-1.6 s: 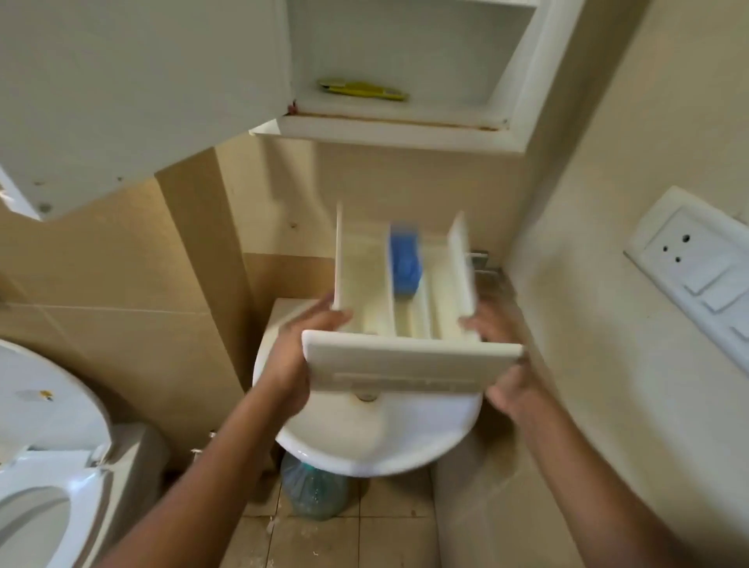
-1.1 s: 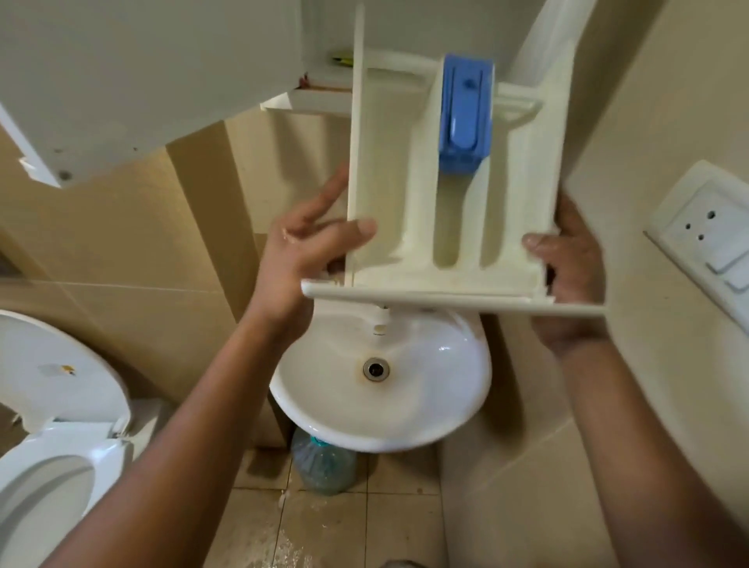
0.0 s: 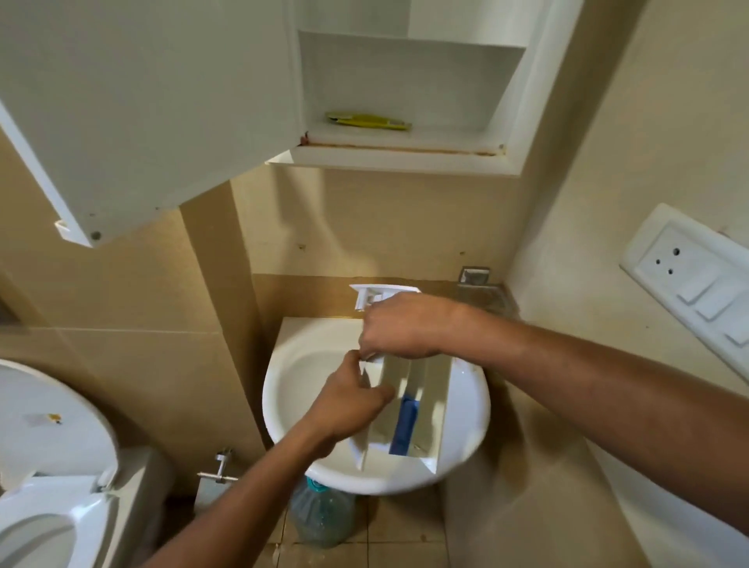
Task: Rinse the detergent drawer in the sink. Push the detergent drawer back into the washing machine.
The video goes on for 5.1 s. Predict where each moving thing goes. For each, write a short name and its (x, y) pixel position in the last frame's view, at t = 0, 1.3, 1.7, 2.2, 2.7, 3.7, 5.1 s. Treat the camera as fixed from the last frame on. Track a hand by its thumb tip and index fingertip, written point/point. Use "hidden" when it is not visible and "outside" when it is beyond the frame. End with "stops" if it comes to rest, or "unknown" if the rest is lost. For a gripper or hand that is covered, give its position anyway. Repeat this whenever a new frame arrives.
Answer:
white detergent drawer with blue insert: (406, 386) (417, 266) (393, 402) (389, 424) (390, 392) (367, 413) hidden
left hand: (389, 386)/(379, 357) (347, 297)/(359, 294) (344, 413)/(353, 418) (343, 434)/(342, 431) (340, 398)/(341, 398) (357, 345)/(354, 336) unknown
right hand: (376, 340)/(370, 351) (477, 289)/(472, 305) (444, 412)/(440, 410) (443, 441)/(440, 440) (437, 412)/(436, 413) (372, 358)/(388, 353) unknown

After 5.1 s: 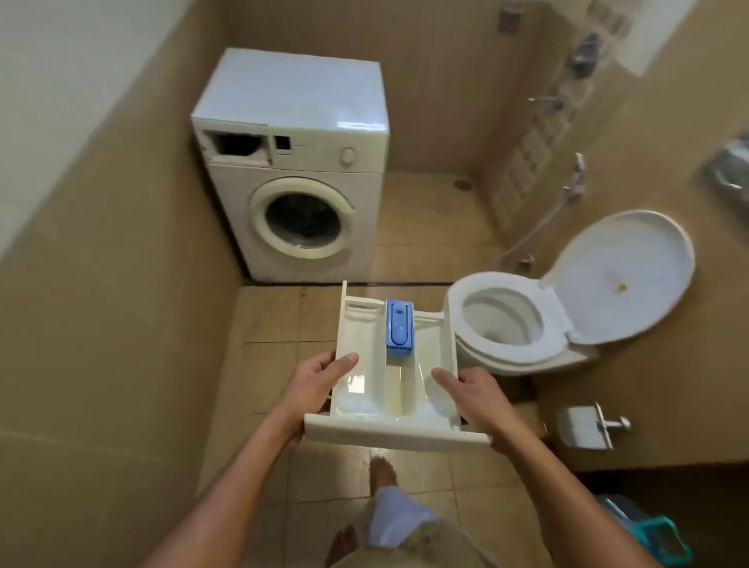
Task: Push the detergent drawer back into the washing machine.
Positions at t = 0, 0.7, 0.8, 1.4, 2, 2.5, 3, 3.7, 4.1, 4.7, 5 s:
white detergent drawer with blue insert: (398, 372) (278, 224) (269, 210) (229, 176) (232, 170) (235, 173) (234, 171) (237, 167) (238, 163) (230, 148) (231, 148)
left hand: (355, 359)/(362, 365) (245, 209)/(249, 218) (237, 194)/(242, 206) (192, 142)/(207, 165) (198, 140)/(210, 160) (203, 146)/(214, 165) (202, 143)/(213, 163) (207, 137)/(215, 152) (198, 128)/(207, 144) (202, 129)/(223, 162) (216, 136)/(220, 154)
right hand: (435, 370)/(454, 402) (306, 193)/(304, 216) (298, 181)/(296, 202) (253, 145)/(250, 168) (251, 139)/(258, 164) (254, 141)/(256, 166) (257, 144)/(253, 159) (259, 139)/(255, 155) (263, 137)/(261, 153) (214, 145)/(214, 150) (217, 130)/(220, 148)

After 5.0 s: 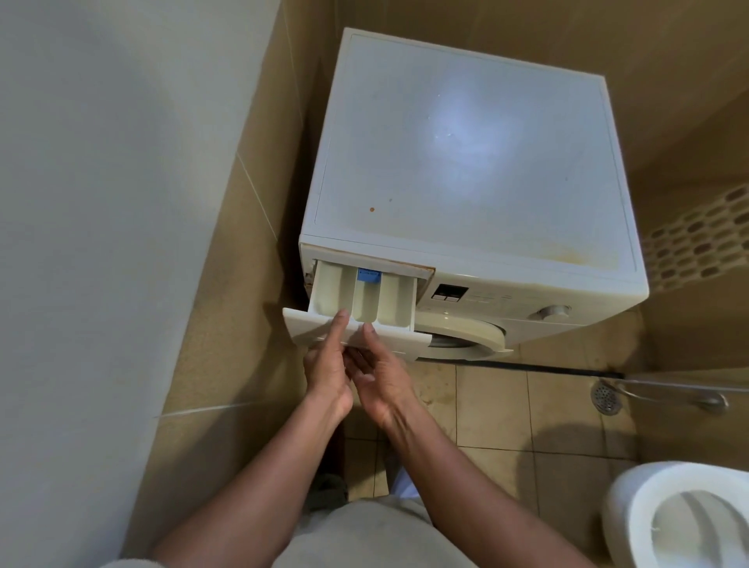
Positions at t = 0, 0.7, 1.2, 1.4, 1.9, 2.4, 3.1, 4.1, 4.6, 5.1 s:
white detergent drawer with blue insert: (364, 305) (364, 274) (364, 270) (365, 269) (364, 284) (364, 284) (364, 284) (366, 269) (360, 313) (364, 292)
left hand: (352, 319)/(348, 326) (359, 257)/(353, 270) (357, 254)/(356, 269) (359, 248)/(358, 270) (380, 314)/(367, 320) (613, 498)/(609, 459) (616, 503)/(598, 465) (357, 245)/(367, 261) (344, 328)/(351, 337) (351, 282)/(356, 295)
right hand: (363, 328)/(355, 333) (372, 261)/(360, 275) (368, 260)/(358, 275) (369, 261)/(358, 277) (384, 311)/(392, 317) (622, 511)/(623, 488) (643, 513)/(648, 479) (388, 250)/(371, 271) (372, 338)/(354, 350) (381, 288)/(363, 305)

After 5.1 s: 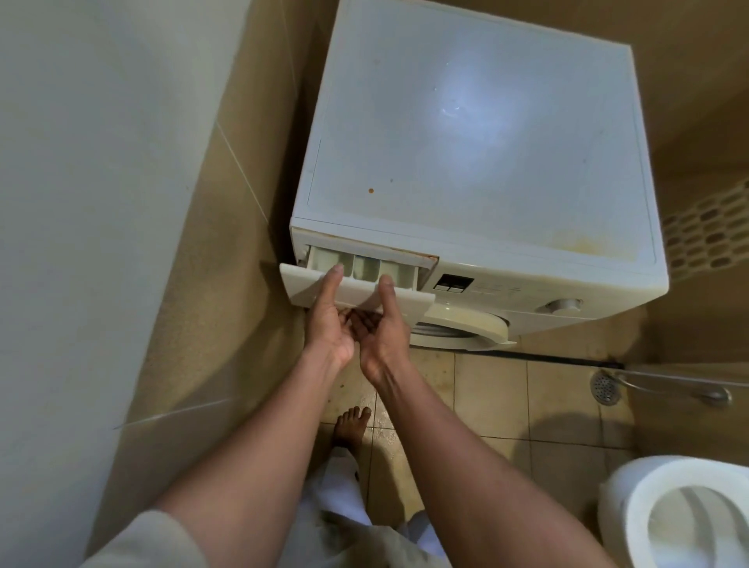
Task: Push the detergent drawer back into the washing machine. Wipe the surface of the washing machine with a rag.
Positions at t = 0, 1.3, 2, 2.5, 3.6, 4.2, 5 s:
white detergent drawer with blue insert: (360, 281) (358, 315) (365, 258) (368, 257) hidden hidden hidden
left hand: (347, 271)/(352, 285) (336, 336)/(342, 339) (352, 237)/(352, 250) (357, 240)/(360, 257) outside unknown
right hand: (379, 278)/(360, 296) (375, 347)/(357, 354) (381, 245)/(372, 263) (384, 243)/(381, 283) outside unknown

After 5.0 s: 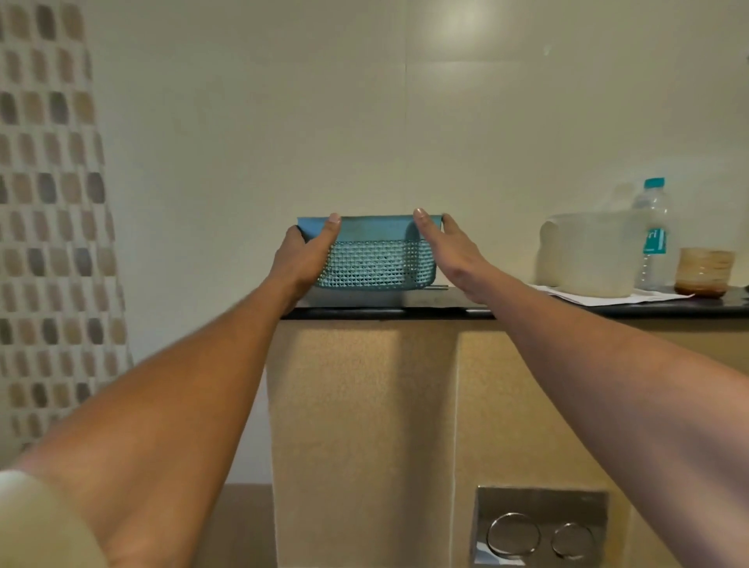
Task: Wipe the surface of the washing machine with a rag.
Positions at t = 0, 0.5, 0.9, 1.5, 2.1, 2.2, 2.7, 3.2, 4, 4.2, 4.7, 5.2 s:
teal plastic basket: (372, 252) (305, 505) hidden hidden hidden hidden hidden hidden hidden hidden hidden hidden
left hand: (337, 207)/(324, 232) (118, 415)/(121, 427) unknown
right hand: (421, 207)/(445, 212) (400, 346)/(370, 335) unknown

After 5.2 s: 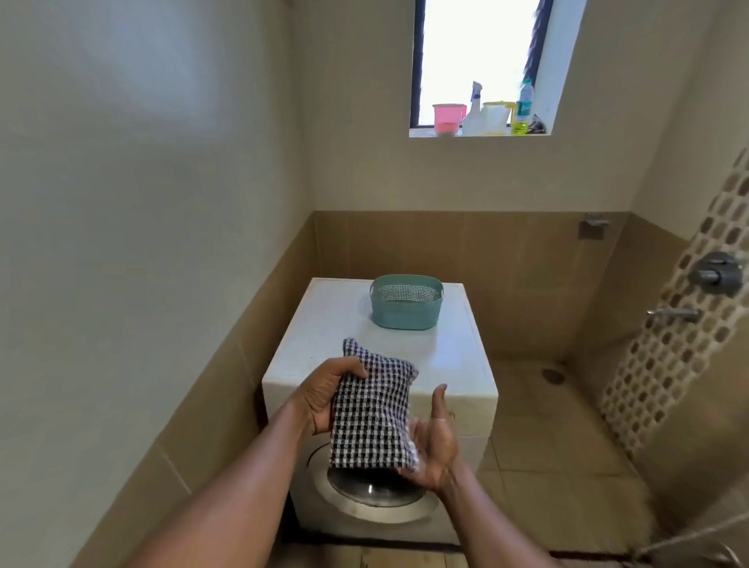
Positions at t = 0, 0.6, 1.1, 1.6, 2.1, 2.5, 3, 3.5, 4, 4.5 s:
black and white checkered rag: (373, 408) (316, 446) (324, 472) (352, 429) (333, 440) (328, 446) (327, 451) (288, 399) (322, 421) (299, 427)
left hand: (372, 385)/(382, 383) (311, 418)/(322, 411) (307, 463)/(314, 423) (325, 403)/(340, 407) (323, 453)/(324, 436) (326, 455)/(341, 429) (328, 453)/(335, 440) (274, 421)/(268, 403) (281, 441)/(282, 417) (277, 439)/(280, 417)
right hand: (433, 383)/(363, 411) (353, 422)/(362, 416) (354, 468)/(362, 426) (378, 407)/(374, 410) (352, 429)/(367, 412) (352, 444)/(347, 440) (336, 445)/(353, 428) (270, 395)/(280, 371) (313, 410)/(327, 392) (296, 435)/(295, 415)

